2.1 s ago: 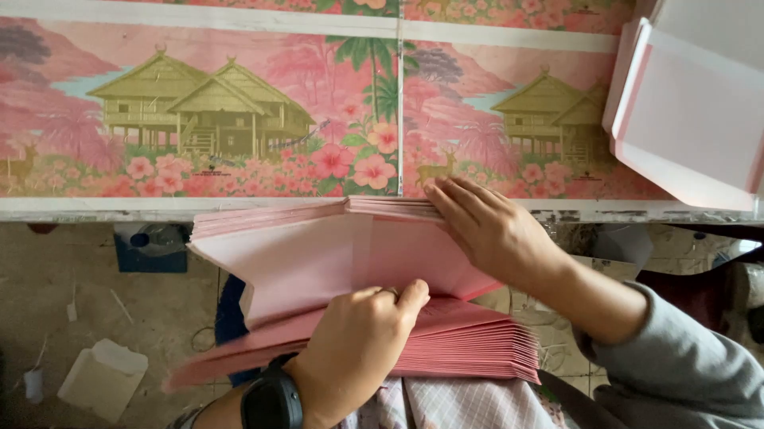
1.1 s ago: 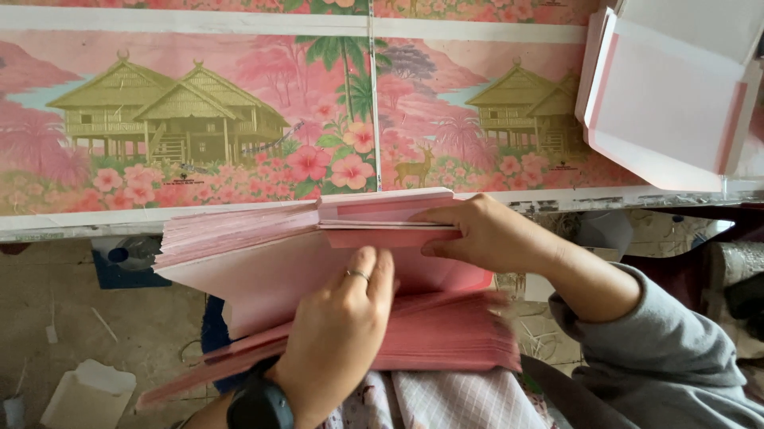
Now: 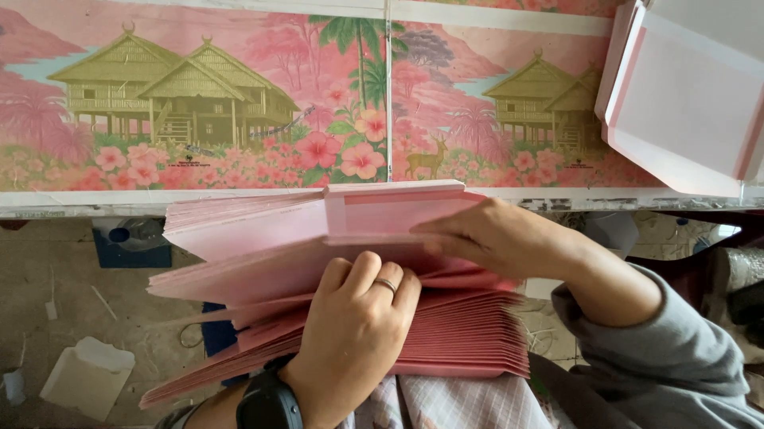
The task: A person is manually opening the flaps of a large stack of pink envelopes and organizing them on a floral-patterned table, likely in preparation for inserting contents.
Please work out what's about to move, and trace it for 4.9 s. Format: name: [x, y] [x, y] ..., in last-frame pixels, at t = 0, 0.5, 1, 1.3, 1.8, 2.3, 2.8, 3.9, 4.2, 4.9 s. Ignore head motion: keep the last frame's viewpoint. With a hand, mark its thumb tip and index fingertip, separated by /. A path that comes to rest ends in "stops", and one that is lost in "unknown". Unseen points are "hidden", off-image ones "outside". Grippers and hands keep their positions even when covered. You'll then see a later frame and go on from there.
left hand: [387, 288]/[398, 292] [385, 286]/[394, 292] [389, 289]/[400, 288] [388, 282]/[400, 257] [381, 286]/[395, 283] [384, 288]/[395, 285] [382, 279]/[396, 245] [382, 282]/[393, 278] [380, 282]/[390, 270] [404, 273]/[391, 236]
right hand: [430, 243]/[411, 232] [422, 238]/[410, 228] [423, 241]/[446, 235] [431, 240]/[410, 231] [421, 224]/[410, 218] [420, 226]/[416, 196] [450, 237]/[404, 233] [419, 227]/[410, 218] [425, 229]/[415, 214] [430, 230]/[409, 227]

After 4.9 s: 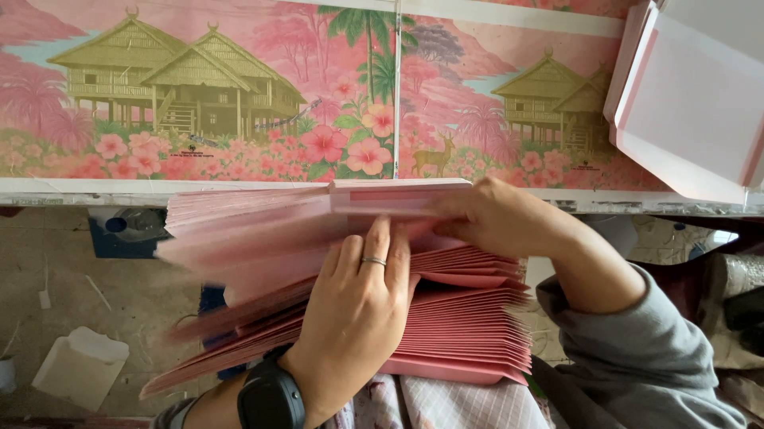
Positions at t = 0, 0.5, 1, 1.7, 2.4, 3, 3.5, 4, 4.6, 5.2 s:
left hand: [413, 271]/[402, 233] [415, 279]/[401, 233] [418, 274]/[402, 242] [398, 285]/[400, 286] [420, 288]/[398, 254] [414, 283]/[398, 289] [418, 290]/[401, 260] [421, 293]/[399, 268] [417, 293]/[399, 252] [421, 293]/[398, 240]
right hand: [438, 228]/[417, 225] [449, 237]/[414, 228] [447, 236]/[407, 230] [434, 236]/[416, 213] [440, 241]/[411, 235] [437, 225]/[422, 219] [440, 218]/[421, 215] [432, 224]/[425, 211] [443, 223]/[420, 217] [459, 250]/[423, 259]

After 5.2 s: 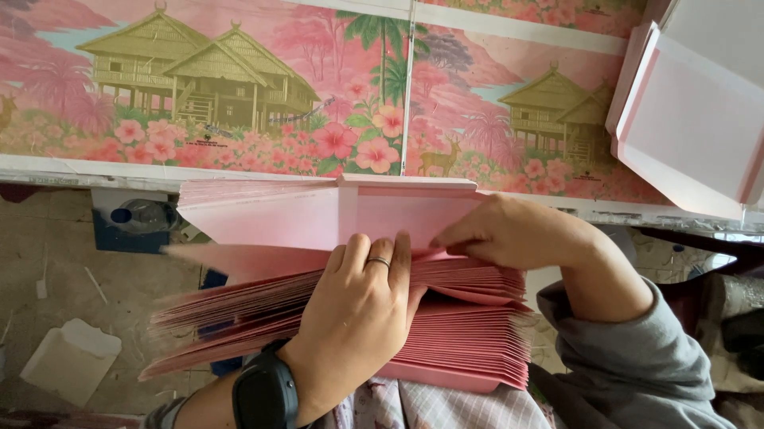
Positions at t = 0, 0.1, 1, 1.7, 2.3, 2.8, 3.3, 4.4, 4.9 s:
left hand: [426, 285]/[405, 232] [422, 286]/[403, 271] [441, 314]/[415, 288] [439, 298]/[417, 273] [433, 291]/[401, 224] [437, 290]/[402, 232] [434, 288]/[404, 230] [442, 299]/[403, 263] [439, 304]/[407, 270]
right hand: [464, 248]/[427, 255] [455, 243]/[430, 238] [459, 240]/[431, 219] [443, 232]/[425, 202] [466, 230]/[420, 223] [459, 236]/[425, 223] [458, 237]/[419, 224] [442, 215]/[429, 221] [437, 213]/[420, 204]

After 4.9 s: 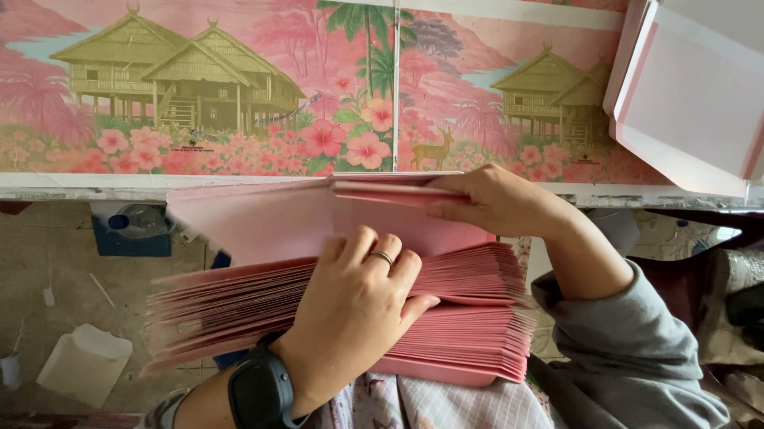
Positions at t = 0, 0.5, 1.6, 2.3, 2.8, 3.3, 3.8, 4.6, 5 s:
stack of pink envelopes: [349, 279] [357, 285] [385, 279] [395, 279] [400, 284] [396, 283] [360, 300] [364, 296] [365, 292]
left hand: [435, 302]/[401, 270] [439, 296]/[399, 234] [425, 292]/[389, 246] [421, 299]/[386, 258] [429, 300]/[389, 234] [436, 303]/[394, 234] [437, 313]/[384, 242] [436, 309]/[397, 237] [437, 310]/[401, 238]
right hand: [430, 209]/[413, 200] [440, 235]/[415, 229] [429, 217]/[417, 224] [427, 215]/[427, 202] [447, 243]/[415, 242] [465, 241]/[424, 237] [440, 246]/[399, 238] [438, 233]/[411, 229] [438, 230]/[413, 228]

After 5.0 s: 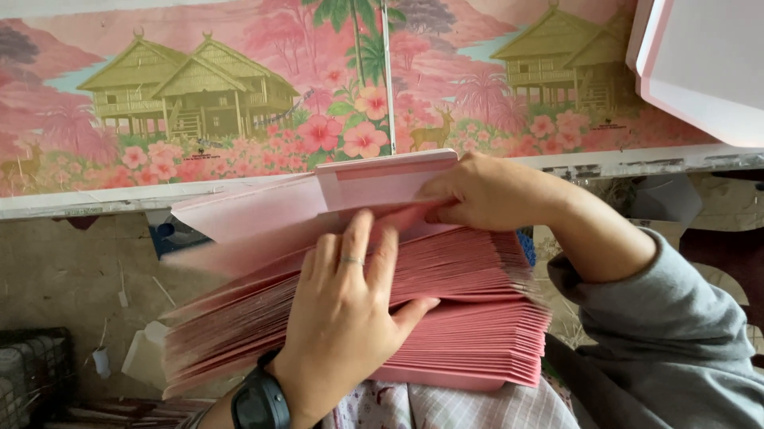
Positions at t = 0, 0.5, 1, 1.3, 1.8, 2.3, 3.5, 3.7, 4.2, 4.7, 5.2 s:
left hand: [434, 299]/[388, 227] [434, 298]/[379, 212] [438, 304]/[390, 251] [430, 288]/[379, 239] [437, 306]/[392, 254] [446, 306]/[408, 242] [444, 289]/[391, 230] [446, 308]/[402, 245] [443, 300]/[395, 221] [441, 284]/[388, 196] [442, 283]/[383, 190]
right hand: [435, 216]/[410, 216] [423, 220]/[406, 226] [418, 198]/[419, 183] [420, 203]/[401, 209] [404, 177]/[405, 144] [437, 201]/[416, 176] [437, 199]/[406, 204] [435, 196]/[423, 180] [437, 195]/[415, 182] [439, 201]/[395, 197] [436, 202]/[408, 197]

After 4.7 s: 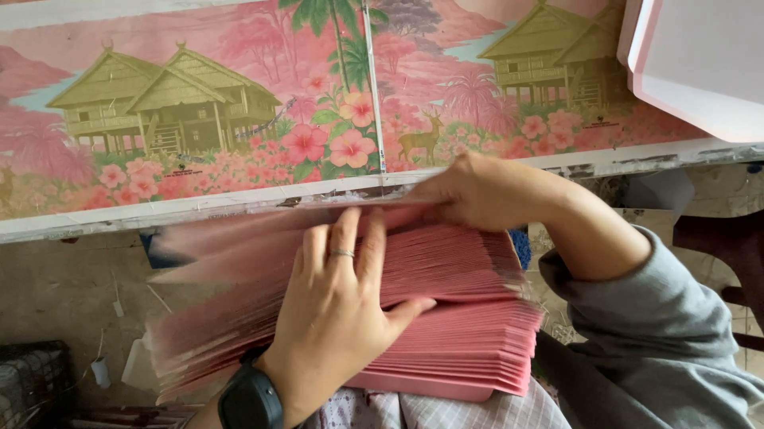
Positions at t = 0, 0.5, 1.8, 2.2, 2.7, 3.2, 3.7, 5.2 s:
stack of pink envelopes: [349, 300] [346, 301] [348, 302] [345, 307] [343, 310] [340, 309] [338, 310] [330, 308]
left hand: [434, 301]/[376, 214] [435, 300]/[370, 208] [435, 319]/[382, 262] [438, 323]/[375, 262] [439, 321]/[375, 261] [437, 317]/[374, 252] [437, 317]/[372, 251] [428, 304]/[366, 228]
right hand: [429, 213]/[384, 212] [426, 214]/[398, 208] [413, 201]/[397, 180] [406, 201]/[394, 185] [409, 199]/[399, 194] [410, 204]/[402, 215] [411, 191]/[400, 196] [614, 243]/[605, 259]

